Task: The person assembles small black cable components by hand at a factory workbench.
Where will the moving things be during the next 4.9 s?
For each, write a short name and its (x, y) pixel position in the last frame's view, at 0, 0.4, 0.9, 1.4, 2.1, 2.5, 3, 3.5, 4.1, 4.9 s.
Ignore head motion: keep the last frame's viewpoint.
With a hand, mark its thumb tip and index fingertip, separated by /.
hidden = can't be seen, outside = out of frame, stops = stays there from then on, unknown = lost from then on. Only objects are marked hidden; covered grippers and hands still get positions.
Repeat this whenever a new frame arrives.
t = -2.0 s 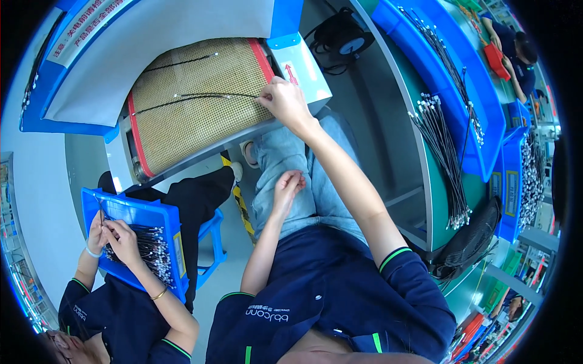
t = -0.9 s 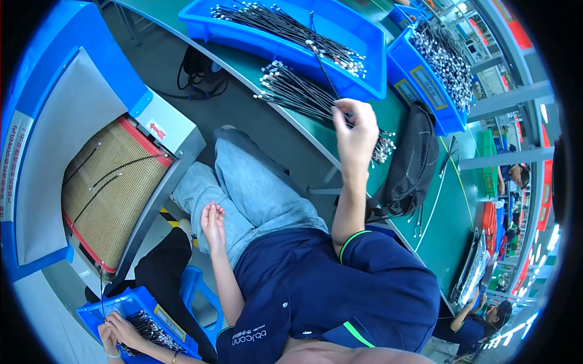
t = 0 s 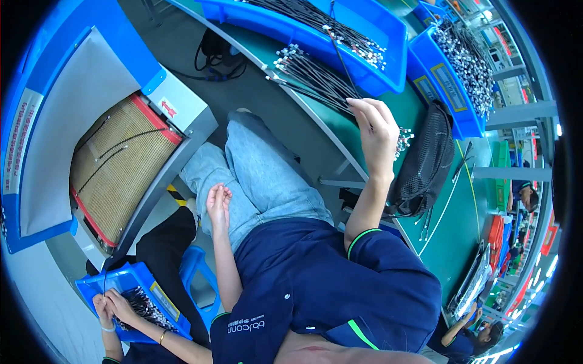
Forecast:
thin black cable with white connectors: (335, 103) (263, 175) (254, 187) (252, 184) (250, 186) (238, 178) (231, 183) (230, 191) (228, 190) (168, 162)
left hand: (219, 186)/(221, 182) (213, 199)/(194, 187) (225, 213)/(222, 206) (222, 214)/(215, 209) (219, 213)/(216, 211) (194, 224)/(190, 221) (182, 229)/(179, 227) (176, 233)/(172, 231) (174, 230)/(170, 228) (127, 181)/(123, 178)
right hand: (353, 108)/(353, 99) (288, 173)/(281, 168) (254, 194)/(247, 190) (252, 191)/(247, 187) (252, 192)/(250, 188) (276, 160)/(275, 155) (276, 158)/(274, 154) (277, 169)/(277, 166) (279, 172)/(281, 167) (231, 163)/(234, 158)

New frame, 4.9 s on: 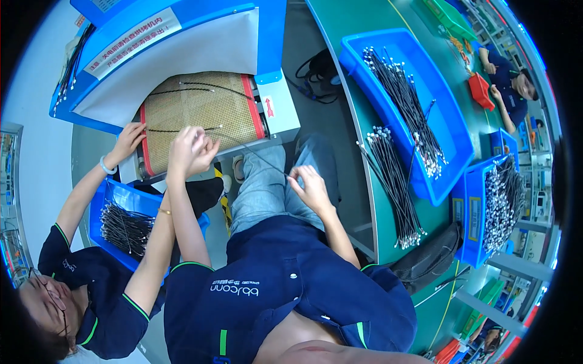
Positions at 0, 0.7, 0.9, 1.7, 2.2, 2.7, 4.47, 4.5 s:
thin black cable with white connectors: (251, 150) (209, 113) (228, 98) stops
thin black cable with white connectors: (412, 162) (412, 162) (411, 164) (410, 171) (432, 187) (397, 186) (292, 184) (292, 184)
left hand: (201, 137)/(200, 132) (176, 115)/(174, 111) (175, 110)/(174, 102) (264, 185)/(268, 182) (357, 215)/(379, 199) (359, 212)/(377, 193) (262, 188)/(264, 183) (262, 188)/(264, 183)
right hand: (290, 178)/(294, 176) (247, 138)/(251, 130) (268, 149)/(272, 139) (406, 181)/(411, 185) (428, 188)/(429, 190) (393, 192)/(397, 184) (284, 188)/(283, 183) (284, 188)/(283, 183)

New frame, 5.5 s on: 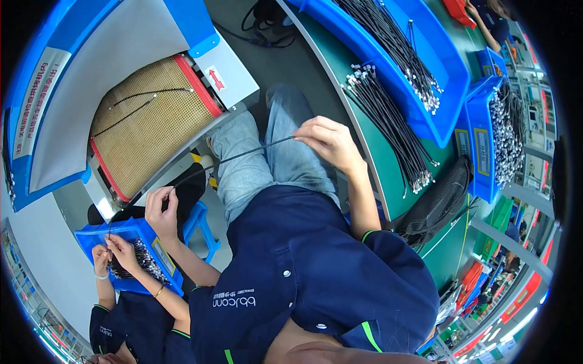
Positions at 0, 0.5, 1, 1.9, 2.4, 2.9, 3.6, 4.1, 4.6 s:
thin black cable with white connectors: (239, 155) (232, 163) (225, 168) (193, 140) (150, 129) (146, 110) stops
left hand: (172, 190)/(168, 187) (164, 196)/(160, 194) (165, 198)/(162, 195) (149, 160)/(146, 158) (127, 130)/(118, 123) (223, 188)/(226, 191) (109, 249)/(106, 244) (114, 245)/(111, 238) (247, 204)/(244, 208)
right hand: (299, 140)/(297, 133) (297, 151)/(298, 145) (293, 151)/(295, 148) (257, 130)/(259, 126) (214, 115)/(212, 101) (250, 186)/(256, 201) (245, 211)/(253, 220) (225, 205)/(233, 233) (279, 167)/(278, 159)

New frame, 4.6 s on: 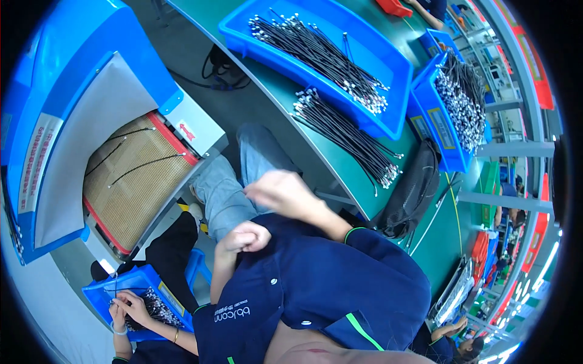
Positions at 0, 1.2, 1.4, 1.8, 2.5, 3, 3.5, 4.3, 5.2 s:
thin black cable with white connectors: hidden (385, 134) (333, 165) (250, 200) (252, 196) (252, 195) (252, 194) (243, 195) (246, 183)
left hand: (237, 234)/(235, 239) (233, 208)/(237, 208) (231, 203)/(236, 197) (220, 204)/(221, 191) (220, 207)/(207, 190) (219, 211)/(215, 204) (221, 210)/(219, 206) (222, 207)/(218, 202) (211, 203)/(206, 199)
right hand: (258, 196)/(256, 189) (379, 133)/(381, 128) (332, 159)/(329, 152) (248, 204)/(246, 198) (237, 202)/(236, 197) (234, 207)/(229, 200) (234, 208)/(231, 201) (237, 202)/(232, 195) (253, 185)/(247, 181)

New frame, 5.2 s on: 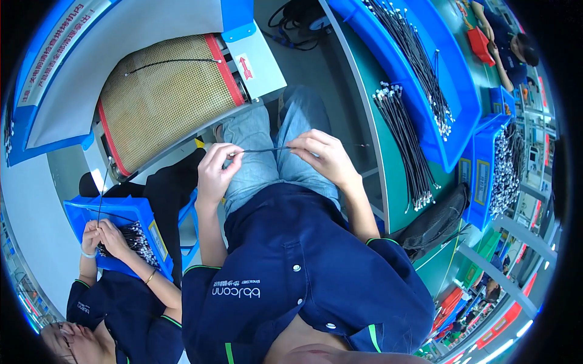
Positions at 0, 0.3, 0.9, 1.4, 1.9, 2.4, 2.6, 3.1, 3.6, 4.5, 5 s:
thin black cable with white connectors: (287, 147) (294, 145) (279, 143) (270, 145) (257, 138) (256, 140) (256, 141) (255, 140) (243, 141) (184, 86) (184, 83)
left hand: (240, 155)/(237, 149) (241, 151)/(233, 136) (250, 147)/(254, 138) (236, 147)/(241, 141) (211, 148)/(215, 141) (207, 149)/(211, 142) (207, 149)/(211, 142) (209, 148)/(213, 141) (217, 142)/(222, 136) (253, 332)/(242, 328) (227, 357)/(231, 349)
right hand: (294, 152)/(291, 146) (287, 148)/(286, 140) (282, 145)/(284, 140) (283, 150)/(283, 142) (310, 137)/(311, 133) (310, 142)/(312, 137) (310, 144)/(313, 137) (312, 144)/(316, 134) (280, 141)/(286, 134) (222, 93)/(227, 89) (216, 89)/(221, 85)

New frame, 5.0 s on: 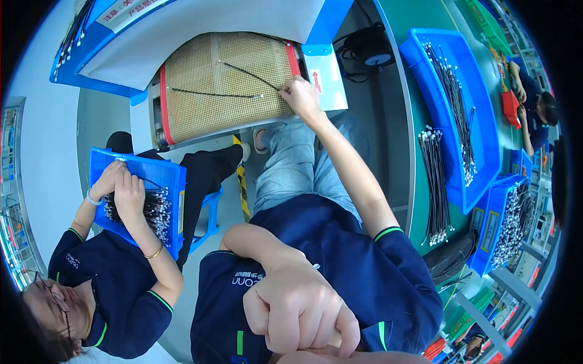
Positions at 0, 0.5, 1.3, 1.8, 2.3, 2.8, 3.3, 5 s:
thin black cable with white connectors: (255, 76) (285, 69) stops
thin black cable with white connectors: hidden hidden (434, 181) (450, 186) (352, 163) (357, 165) (359, 156) (341, 144)
left hand: (262, 336)/(262, 330) (292, 301)/(283, 300) (311, 181)/(309, 192) (312, 165)/(316, 167) (294, 152)/(301, 141) (303, 159)/(304, 151) (302, 156)/(303, 148) (280, 145)/(281, 140)
right hand: (281, 92)/(286, 90) (373, 146)/(376, 145) (438, 188)/(441, 189) (446, 193)/(451, 190) (352, 167)/(354, 159) (321, 164)/(322, 157) (336, 158)/(333, 151) (346, 151)/(343, 143)

